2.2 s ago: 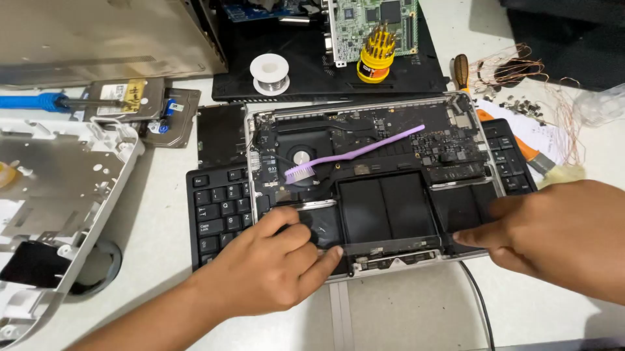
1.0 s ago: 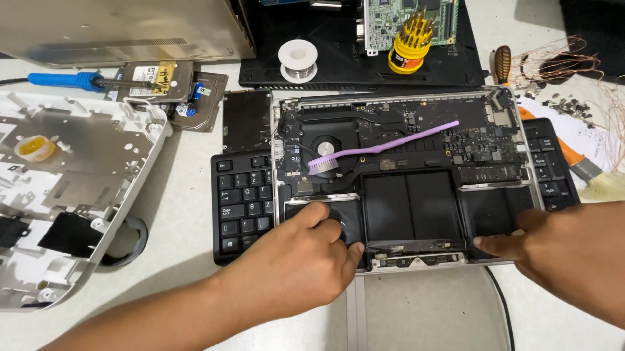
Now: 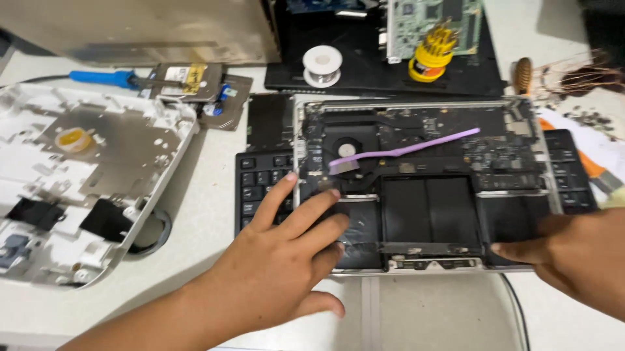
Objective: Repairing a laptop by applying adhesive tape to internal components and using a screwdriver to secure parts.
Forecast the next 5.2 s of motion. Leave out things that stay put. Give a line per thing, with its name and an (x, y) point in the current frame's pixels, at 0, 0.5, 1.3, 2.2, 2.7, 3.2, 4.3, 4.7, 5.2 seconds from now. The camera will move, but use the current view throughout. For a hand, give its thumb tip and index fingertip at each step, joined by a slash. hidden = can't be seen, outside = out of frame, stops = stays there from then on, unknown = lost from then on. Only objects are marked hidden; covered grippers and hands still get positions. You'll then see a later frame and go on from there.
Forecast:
open laptop with exposed internals: (422, 183) (422, 183) (422, 183) (423, 175) (409, 168) (413, 167) (407, 167) (403, 169) (410, 165)
left hand: (347, 313)/(331, 250) (391, 322)/(409, 242) (448, 303)/(491, 252) (492, 283)/(533, 243) (429, 261)/(494, 248) (462, 246)/(517, 253) (466, 294)/(543, 257) (482, 292)/(557, 255) (566, 265)/(560, 257)
right hand: (535, 257)/(497, 244) (518, 253)/(518, 259) (553, 253)/(541, 273) outside/(611, 229) (611, 248)/(574, 202) (624, 246)/(571, 220) (566, 261)/(549, 267) (563, 265)/(553, 263) (579, 132)/(563, 131)

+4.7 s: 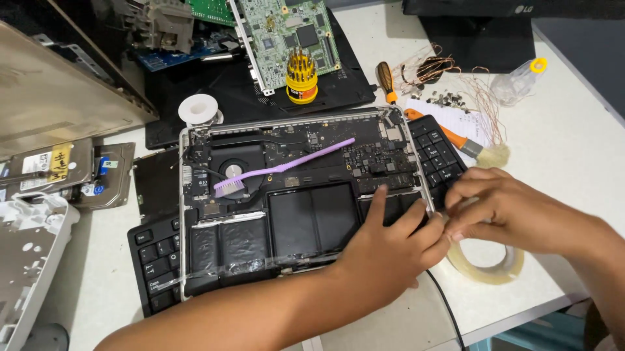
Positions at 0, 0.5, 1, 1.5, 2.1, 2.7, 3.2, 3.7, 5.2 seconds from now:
left hand: (408, 285)/(447, 234) (454, 241)/(449, 234) (456, 237)/(450, 240) (440, 226)/(439, 221) (405, 263)/(422, 190) (401, 243)/(430, 213) (394, 239)/(428, 218) (398, 240)/(427, 219) (405, 226)/(426, 224)
right hand: (452, 242)/(448, 241) (430, 124)/(420, 125) (465, 92)/(451, 95) (456, 108)/(446, 99) (450, 122)/(438, 123) (436, 217)/(435, 211) (438, 219)/(442, 219) (430, 219)/(439, 222) (473, 118)/(466, 112)

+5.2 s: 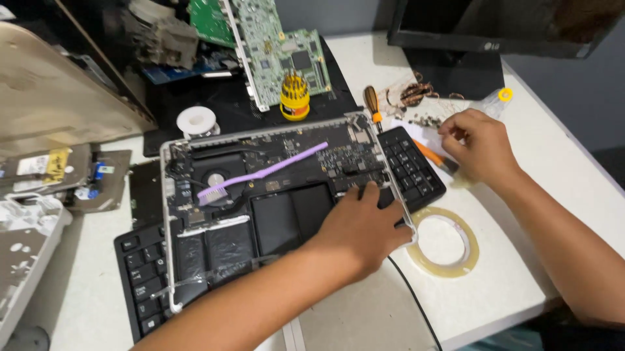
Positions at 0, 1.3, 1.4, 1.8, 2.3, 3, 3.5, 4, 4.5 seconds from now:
orange and black screwdriver: (372, 104) (438, 183) (441, 189) (448, 210) (454, 206) (458, 198) (474, 184) (439, 208) (447, 212)
left hand: (386, 236)/(406, 235) (381, 264)/(404, 230) (381, 260)/(404, 231) (384, 261)/(409, 227) (385, 256)/(407, 228) (384, 247)/(404, 229) (385, 239)/(402, 230) (392, 257)/(406, 230) (394, 265)/(405, 228)
right hand: (448, 139)/(442, 133) (432, 199)/(447, 163) (433, 203)/(448, 173) (434, 221)/(452, 194) (433, 219)/(438, 210) (446, 208)/(464, 191) (454, 196)/(472, 176) (433, 223)/(439, 209) (465, 214)/(446, 212)

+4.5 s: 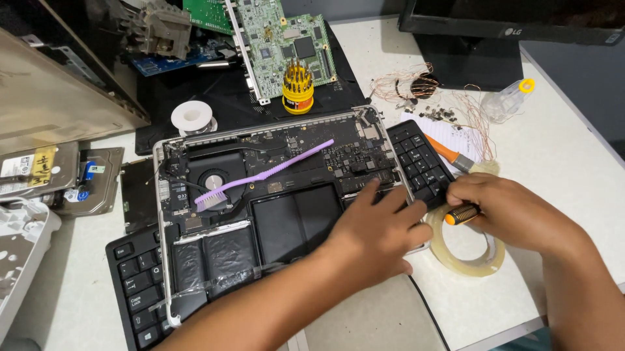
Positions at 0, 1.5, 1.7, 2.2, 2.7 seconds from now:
roll of clear adhesive tape: (466, 241) (491, 233) (508, 203) (484, 148) (474, 158)
orange and black screwdriver: (463, 214) (521, 199) (546, 184) (533, 136) (524, 148)
left hand: (405, 271)/(418, 233) (412, 275)/(427, 229) (410, 280)/(436, 191) (422, 268)/(427, 230) (407, 235)/(413, 235)
right hand: (481, 216)/(461, 213) (502, 212)/(505, 195) (519, 185)/(529, 170) (505, 129)/(517, 115) (498, 141)/(512, 123)

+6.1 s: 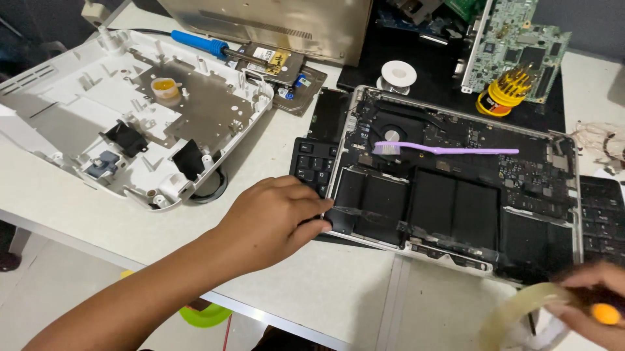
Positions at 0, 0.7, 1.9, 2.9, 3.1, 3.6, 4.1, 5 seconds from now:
roll of clear adhesive tape: (527, 322) (486, 330) (486, 330) (486, 330) (486, 330) (486, 330) (486, 330) (537, 268)
orange and black screwdriver: (601, 310) (419, 192) (410, 207) outside outside (542, 316) (541, 303) outside
left hand: (324, 223)/(333, 203) (329, 206)/(342, 213) (343, 199)/(348, 209) (367, 287)/(360, 300) (375, 301)/(356, 291) (387, 275)/(407, 252) (393, 276)/(425, 242) (484, 285)/(529, 241)
right hand: (536, 309)/(544, 290) (384, 195)/(382, 205) (363, 214)/(377, 221) (615, 253)/(602, 253) (572, 284)/(569, 284) (521, 320)/(502, 278) (509, 311)/(506, 267) outside/(601, 276)

